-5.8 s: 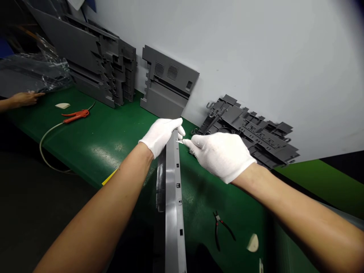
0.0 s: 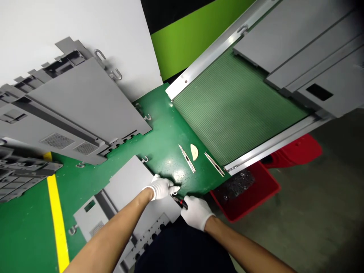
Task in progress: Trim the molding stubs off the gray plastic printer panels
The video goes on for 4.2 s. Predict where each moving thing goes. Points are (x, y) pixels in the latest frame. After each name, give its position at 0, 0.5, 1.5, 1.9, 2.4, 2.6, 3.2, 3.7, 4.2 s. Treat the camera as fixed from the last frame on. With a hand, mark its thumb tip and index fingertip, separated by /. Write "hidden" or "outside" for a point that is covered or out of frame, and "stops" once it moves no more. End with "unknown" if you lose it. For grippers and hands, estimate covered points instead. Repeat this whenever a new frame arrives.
gray vented printer panel with hook stubs: (125, 212) (127, 215) (130, 217) (128, 218) (126, 221) (124, 220) (131, 216) stops
red and black flush cutters: (181, 202) (182, 202) (180, 194) (178, 197) (186, 194) (202, 204) (155, 175) (151, 171) (151, 170)
gray hook-shaped molding stub: (175, 190) (176, 191) (174, 187) (174, 189) (182, 186) (198, 194) hidden hidden hidden
gray hook-shaped molding stub: (144, 159) (144, 159) (144, 159) (144, 159) (144, 159) (144, 159) (149, 164) stops
left hand: (180, 187)/(170, 195) (180, 187)/(170, 195) (179, 185)/(173, 192) (177, 187)/(172, 193) (179, 182)/(175, 187) (170, 172)/(169, 176) (152, 157)/(149, 164) (152, 160)/(147, 166) (154, 161)/(148, 167)
right hand: (184, 208)/(187, 207) (180, 203)/(188, 208) (178, 199)/(188, 200) (176, 200)/(185, 204) (184, 197)/(192, 203) (200, 200)/(202, 213) (154, 177)/(162, 182) (148, 173)/(156, 179) (148, 172)/(157, 179)

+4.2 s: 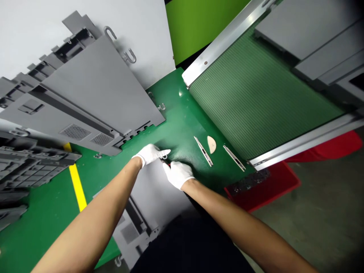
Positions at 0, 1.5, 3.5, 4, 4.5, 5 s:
gray vented printer panel with hook stubs: (150, 205) hidden hidden (136, 208) (132, 209) (135, 207)
red and black flush cutters: (167, 162) (170, 164) (185, 191) (197, 193) (189, 190) (187, 188)
gray hook-shaped molding stub: (164, 156) hidden (175, 142) stops
gray hook-shaped molding stub: (118, 262) (118, 262) hidden (184, 180) (179, 181) (181, 179)
right hand: (165, 164)/(172, 170) (167, 167)/(174, 172) (183, 193)/(189, 204) (193, 194)/(201, 199) (186, 192)/(195, 196) (184, 191)/(194, 194)

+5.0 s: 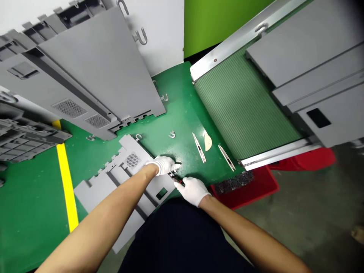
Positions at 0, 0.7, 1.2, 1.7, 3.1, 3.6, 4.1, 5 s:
gray vented printer panel with hook stubs: (125, 191) (125, 191) (125, 191) (125, 190) (124, 192) (126, 192) (130, 189) (131, 182)
red and black flush cutters: (178, 180) (179, 180) (177, 179) (177, 179) (185, 180) (190, 192) (146, 148) (144, 146)
left hand: (182, 167)/(171, 173) (182, 169)/(169, 174) (183, 168)/(170, 175) (183, 174)/(172, 176) (197, 159)/(191, 164) (144, 131)/(138, 137) (145, 134)/(141, 140) (147, 136)/(141, 141)
right hand: (175, 182)/(184, 186) (175, 185)/(183, 185) (173, 182)/(184, 185) (173, 181)/(184, 185) (181, 181)/(188, 187) (189, 197)/(189, 197) (144, 151)/(152, 155) (140, 146)/(150, 153)

